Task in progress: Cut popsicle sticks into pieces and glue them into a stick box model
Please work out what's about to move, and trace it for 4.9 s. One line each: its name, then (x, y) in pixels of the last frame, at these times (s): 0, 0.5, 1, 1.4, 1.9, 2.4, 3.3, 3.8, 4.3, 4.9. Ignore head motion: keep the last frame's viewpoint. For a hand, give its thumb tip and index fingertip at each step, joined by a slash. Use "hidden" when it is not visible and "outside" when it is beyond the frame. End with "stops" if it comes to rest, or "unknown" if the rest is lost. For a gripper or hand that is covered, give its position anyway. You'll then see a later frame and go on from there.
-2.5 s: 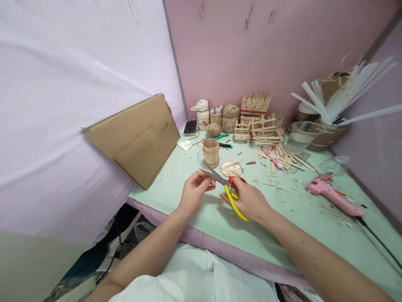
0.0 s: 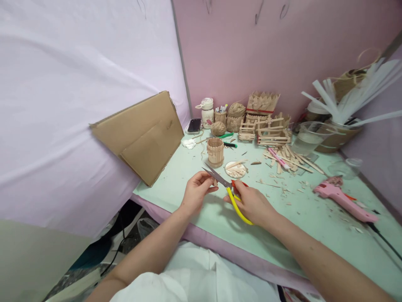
scissors with yellow and red handles: (230, 188) (233, 183) (238, 180) (252, 175) (249, 174) (249, 172) (265, 166) (254, 167) (257, 183) (248, 181)
short popsicle stick piece: (214, 181) (213, 180) (214, 180) (230, 194) (232, 198) (223, 191) (241, 178) (236, 172) stops
left hand: (214, 178)/(214, 177) (214, 177)/(214, 176) (218, 181)/(215, 177) (234, 195)/(226, 184) (234, 202)/(228, 190) (228, 191)/(227, 183) (242, 180)/(241, 176) (240, 172)/(236, 173) stops
right hand: (228, 196)/(236, 195) (229, 191)/(239, 193) (228, 188)/(238, 189) (233, 187)/(244, 185) (233, 188)/(240, 187) (233, 185)/(242, 185) (242, 172)/(252, 175) (241, 174)/(252, 180) (249, 192)/(262, 201) (241, 187)/(256, 197)

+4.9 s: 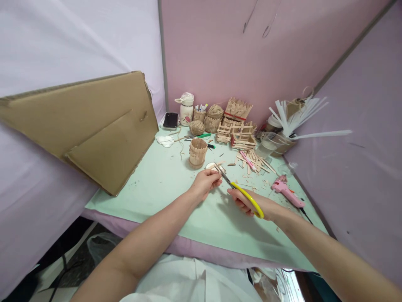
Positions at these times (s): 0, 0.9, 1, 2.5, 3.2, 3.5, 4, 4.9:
scissors with yellow and red handles: (233, 185) (232, 185) (231, 185) (230, 185) (249, 156) (255, 159) stops
short popsicle stick piece: (220, 174) (220, 175) (220, 175) (219, 178) (213, 173) (215, 172) (222, 171) (234, 169)
left hand: (225, 174)/(221, 175) (221, 175)/(221, 176) (221, 175)/(221, 176) (221, 179)/(220, 178) (216, 174)/(214, 172) (218, 175)/(215, 173) (225, 169)/(224, 168) (239, 166)/(231, 167)
right hand: (227, 192)/(239, 199) (224, 190)/(238, 202) (224, 189)/(238, 202) (224, 190)/(239, 199) (242, 155)/(245, 168) (240, 162)/(241, 169) (241, 164)/(248, 169) (236, 169)/(242, 170)

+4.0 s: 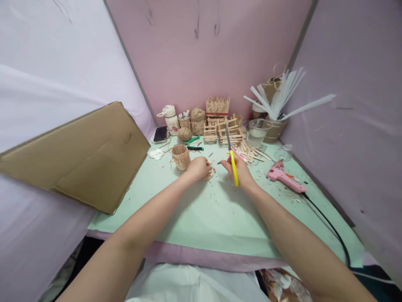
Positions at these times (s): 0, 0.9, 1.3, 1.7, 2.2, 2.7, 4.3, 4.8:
scissors with yellow and red handles: (231, 154) (232, 155) (232, 155) (230, 156) (232, 156) (228, 159) (224, 161) (218, 167)
short popsicle stick piece: (203, 172) (214, 167) (215, 168) (215, 169) (215, 170) (212, 169) hidden (204, 183)
left hand: (211, 169)/(209, 169) (217, 164)/(213, 166) stops
right hand: (220, 161)/(229, 164) (216, 167)/(224, 167) (216, 168)/(225, 166) (215, 169)/(225, 166) (216, 168)/(225, 166) (214, 171)/(224, 166) (213, 172)/(220, 170) (206, 181)/(214, 176)

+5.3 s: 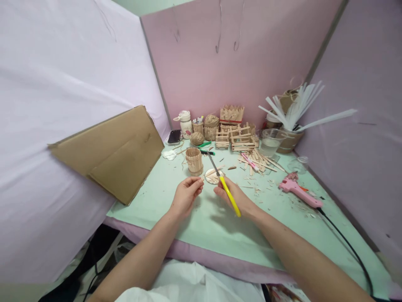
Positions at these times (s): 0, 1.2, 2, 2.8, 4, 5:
scissors with yellow and red handles: (222, 180) (215, 193) (214, 194) (214, 194) (213, 198) (213, 198)
short popsicle stick piece: (202, 179) (199, 180) (195, 180) (186, 174) hidden hidden
left hand: (204, 180)/(204, 180) (202, 181)/(202, 182) (199, 184)/(199, 184) (188, 176)/(187, 174) (202, 176)/(206, 175) (202, 178)/(207, 179)
right hand: (213, 190)/(221, 190) (210, 200)/(218, 205) (209, 202)/(218, 205) (219, 204)/(220, 197) (270, 128)/(274, 127) unknown

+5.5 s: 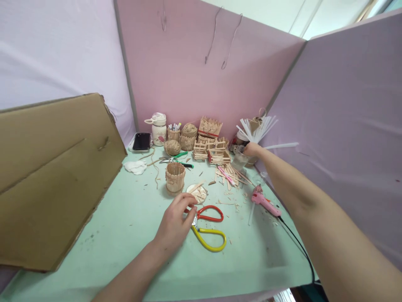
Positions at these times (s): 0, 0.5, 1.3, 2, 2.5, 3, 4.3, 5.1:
scissors with yellow and red handles: (201, 223) (201, 223) (201, 223) (201, 223) (201, 223) (194, 225) (209, 234) (208, 240)
short popsicle stick piece: hidden hidden hidden (189, 234) (193, 221) (169, 217) (193, 223) (191, 234)
left hand: (194, 206)/(199, 206) (193, 206)/(198, 205) (193, 205)/(198, 204) (189, 218)/(191, 226) (195, 222)/(190, 222) (175, 216)/(170, 211) (200, 227)/(194, 224) (199, 238)/(194, 235)

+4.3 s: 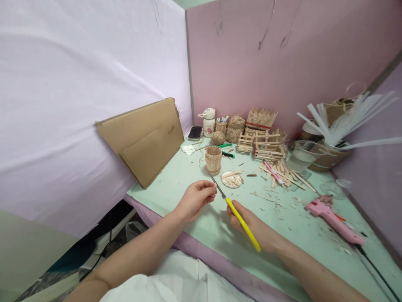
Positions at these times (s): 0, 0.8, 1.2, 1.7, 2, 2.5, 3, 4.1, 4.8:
scissors with yellow and red handles: (229, 202) (227, 208) (230, 205) (230, 211) (231, 205) (234, 201) (251, 193) (232, 202) (231, 205)
short popsicle stick piece: (215, 185) (212, 192) (218, 192) (214, 197) (214, 196) (216, 193) (223, 205) (217, 192) (218, 193)
left hand: (219, 188)/(216, 188) (217, 196)/(214, 195) (220, 192)/(219, 197) (217, 196)/(212, 205) (209, 192)/(209, 202) (216, 194)/(217, 194) (222, 204)/(225, 208) (219, 191)/(221, 189) (223, 191)/(221, 192)
right hand: (226, 216)/(233, 219) (225, 219)/(235, 224) (224, 216)/(233, 221) (226, 223)/(237, 229) (226, 213)/(237, 222) (230, 209)/(238, 217) (232, 205)/(241, 204) (224, 218)/(236, 211) (227, 216)/(237, 217)

